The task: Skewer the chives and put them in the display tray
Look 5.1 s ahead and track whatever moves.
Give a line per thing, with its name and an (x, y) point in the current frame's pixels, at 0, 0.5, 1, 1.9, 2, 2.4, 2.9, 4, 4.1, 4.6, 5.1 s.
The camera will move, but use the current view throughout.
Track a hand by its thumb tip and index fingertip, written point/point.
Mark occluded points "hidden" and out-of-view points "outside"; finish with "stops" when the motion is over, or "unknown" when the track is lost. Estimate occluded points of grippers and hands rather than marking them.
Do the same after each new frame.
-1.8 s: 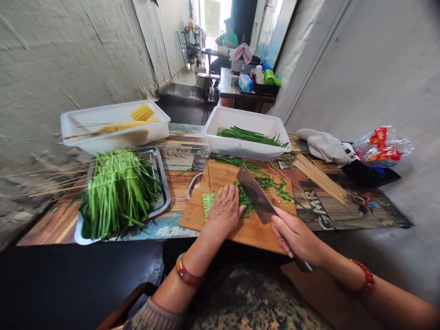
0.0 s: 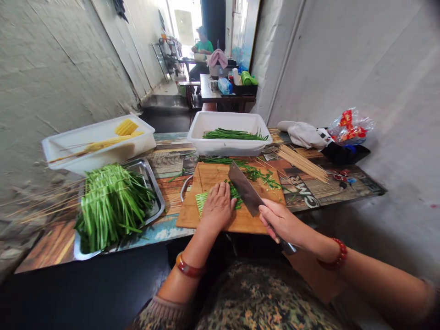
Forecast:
steel cleaver: (250, 195) (238, 186) (241, 182) (245, 184) (242, 183) (245, 182) (254, 184) stops
skewer of green chives: (219, 198) (218, 200) (219, 199) (222, 203) (219, 203) (225, 207) (205, 219) (145, 194) (151, 197) (168, 214) (180, 213)
left hand: (234, 198)/(228, 185) (233, 198)/(230, 186) (233, 200)/(232, 189) (202, 202)/(197, 208) (202, 202)/(198, 207) (201, 202)/(201, 204) (190, 203)/(192, 195) (147, 213)/(129, 196) (136, 216)/(127, 198) (149, 222)/(154, 201) (156, 223)/(160, 200)
right hand: (256, 207)/(261, 218) (248, 199)/(250, 204) (257, 190)/(260, 196) (270, 194)/(264, 187) (269, 196)/(264, 188) (263, 193)/(255, 182) (209, 186)/(197, 186) (155, 246)/(144, 245) (152, 256)/(134, 255) (185, 189)/(184, 194) (195, 184)/(187, 180)

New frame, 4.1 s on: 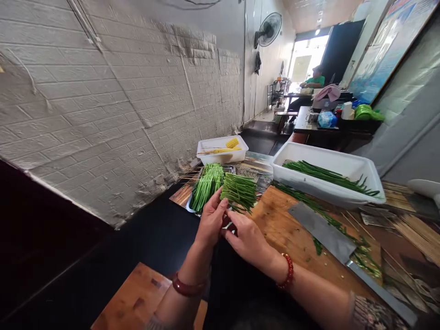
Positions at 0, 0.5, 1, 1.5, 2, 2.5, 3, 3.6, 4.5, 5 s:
steel cleaver: (331, 240) (331, 240) (331, 240) (331, 240) (331, 240) (331, 240) (331, 240) (331, 240) (310, 223) (308, 216)
skewer of green chives: (239, 192) (245, 209) (250, 213) (251, 242) (204, 194) (211, 191) (211, 186) (215, 183) stops
left hand: (229, 199)/(226, 185) (234, 207)/(240, 195) (237, 209)/(242, 196) (223, 223)/(234, 215) (173, 196)/(177, 192) (206, 196)/(196, 186) (214, 194)/(202, 181) (224, 190)/(211, 177) (235, 188)/(228, 171) (237, 190)/(224, 174)
right hand: (225, 229)/(218, 221) (262, 198)/(260, 201) (269, 198)/(263, 192) (249, 225)/(243, 229) (205, 185)/(208, 191) (217, 189)/(217, 187) (214, 189)/(215, 184) (226, 191)/(224, 185) (347, 259)/(339, 239) (371, 273)/(354, 252)

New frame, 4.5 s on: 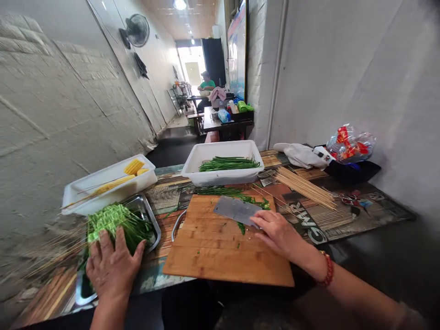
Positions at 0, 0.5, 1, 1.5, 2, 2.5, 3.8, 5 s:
steel cleaver: (241, 212) (235, 209) (237, 226) (233, 230) (236, 216) hidden (235, 232) (235, 232)
skewer of green chives: (115, 231) (115, 231) (115, 231) (115, 231) (115, 231) (115, 231) outside outside
metal tray of chive skewers: (121, 240) (121, 240) (121, 240) (121, 240) (121, 240) (122, 249) outside outside
left hand: (141, 238)/(119, 223) (142, 240)/(114, 230) (137, 248)/(104, 237) (113, 269)/(83, 263) outside (85, 291)/(79, 283) outside outside
right hand: (258, 234)/(248, 222) (268, 237)/(257, 228) (259, 237)/(255, 241) (262, 242)/(252, 238) (254, 247)/(244, 237) (158, 239)/(165, 229) (40, 208)/(48, 234) outside

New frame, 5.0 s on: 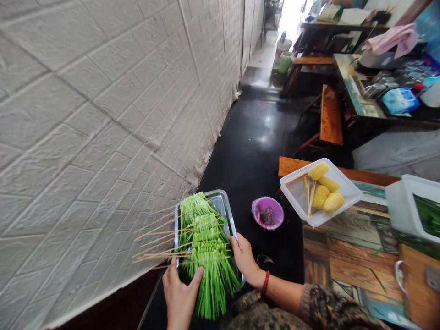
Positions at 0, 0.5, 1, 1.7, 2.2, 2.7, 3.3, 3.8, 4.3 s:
skewer of green chives: (212, 270) (224, 184) (238, 103) (272, 56) (271, 33) (270, 16) (270, 3) outside outside
metal tray of chive skewers: (208, 246) (226, 171) (241, 99) (273, 55) (272, 33) (270, 17) (270, 3) outside outside
left hand: (196, 264)/(175, 256) (210, 176)/(196, 169) (228, 97)/(218, 98) (266, 49)/(260, 54) (266, 27)/(259, 34) (267, 9)/(262, 16) outside/(261, 4) outside outside
right hand: (232, 236)/(231, 245) (246, 170)/(242, 178) (258, 93)/(253, 105) (288, 44)/(282, 56) (284, 21)/(280, 31) (280, 8)/(277, 16) outside/(276, 2) outside outside

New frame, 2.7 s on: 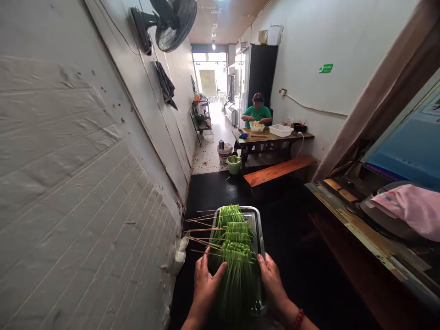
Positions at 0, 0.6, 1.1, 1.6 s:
skewer of green chives: (236, 270) (213, 171) (206, 147) (205, 131)
metal tray of chive skewers: (235, 257) (213, 167) (207, 145) (205, 130)
left hand: (221, 262)/(211, 250) (205, 167)/(198, 171) (201, 144)/(197, 148) (201, 128)/(197, 132)
right hand: (259, 253)/(255, 262) (222, 162)/(222, 167) (215, 141)/(214, 146) (212, 128)/(211, 131)

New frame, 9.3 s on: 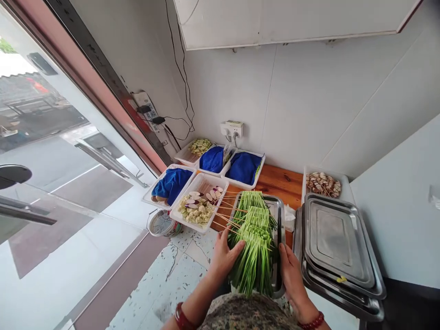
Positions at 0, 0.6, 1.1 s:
skewer of green chives: (254, 252) (233, 209) (234, 198)
metal tray of chive skewers: (257, 240) (239, 204) (242, 194)
left hand: (241, 241)/(233, 227) (227, 196)/(227, 186) (234, 188)/(236, 179)
right hand: (279, 246)/(272, 242) (247, 212)/(248, 213) (247, 206)/(249, 206)

